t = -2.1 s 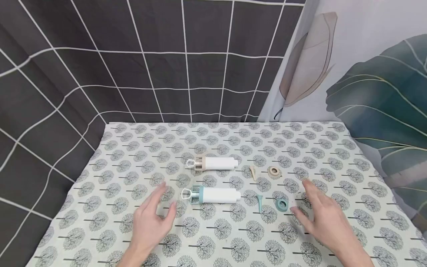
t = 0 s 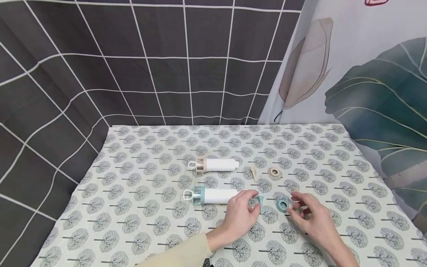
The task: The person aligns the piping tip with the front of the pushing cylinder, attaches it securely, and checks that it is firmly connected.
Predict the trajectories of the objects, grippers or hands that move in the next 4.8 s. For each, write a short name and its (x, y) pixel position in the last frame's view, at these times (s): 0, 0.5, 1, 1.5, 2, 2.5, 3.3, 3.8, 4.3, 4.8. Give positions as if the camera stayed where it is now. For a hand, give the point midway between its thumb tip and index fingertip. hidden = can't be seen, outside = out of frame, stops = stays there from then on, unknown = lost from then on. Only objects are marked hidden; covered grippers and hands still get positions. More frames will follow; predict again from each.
right hand: (293, 205) (294, 208) (292, 209) (291, 208) (286, 207) stops

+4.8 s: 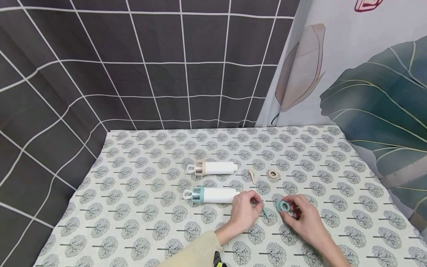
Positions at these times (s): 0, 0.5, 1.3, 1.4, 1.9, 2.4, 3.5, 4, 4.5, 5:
teal piping tip: (264, 211) (265, 209) (260, 202) (259, 200) (253, 195) (250, 196) (245, 196) (243, 196) (242, 196) (249, 200)
teal screw ring: (284, 205) (283, 205) (282, 202) (281, 201) (276, 199) (269, 198) (258, 199) (253, 198) (248, 198) (247, 199)
left hand: (266, 205) (267, 204) (258, 197) (256, 195) (250, 192) (246, 192) (240, 194) (239, 195) (240, 197) (244, 200)
right hand: (286, 209) (287, 209) (285, 205) (284, 204) (279, 203) (272, 203) (261, 204) (256, 203) (251, 202) (251, 203)

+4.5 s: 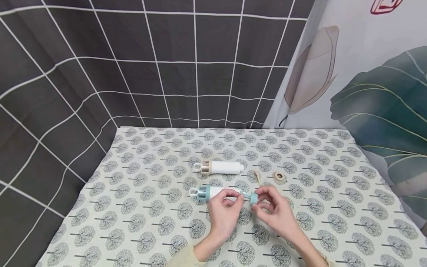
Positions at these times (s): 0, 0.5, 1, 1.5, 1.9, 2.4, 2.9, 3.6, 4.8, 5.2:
teal piping tip: (248, 196) (254, 200) (258, 201) (260, 202) stops
left hand: (246, 197) (249, 200) (251, 203) (253, 203) (253, 204) (253, 205) (252, 204) (236, 192) (229, 190) (229, 193)

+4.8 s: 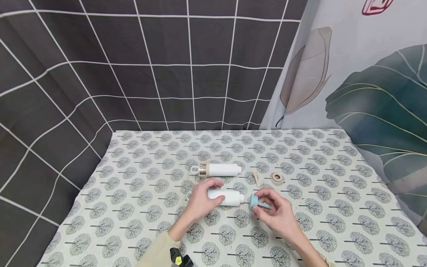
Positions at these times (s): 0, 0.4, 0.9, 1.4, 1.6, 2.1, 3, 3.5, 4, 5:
teal screw ring: (254, 200) (253, 201) (253, 201) (254, 201) (254, 201) (254, 201) (254, 201) (251, 201) (249, 203) (246, 206)
left hand: (227, 192) (227, 196) (227, 199) (227, 200) (226, 200) (227, 199) (225, 200) (225, 203) (225, 205) (228, 208)
right hand: (258, 205) (257, 205) (256, 205) (257, 205) (258, 205) (258, 204) (258, 205) (255, 206) (252, 207) (250, 210)

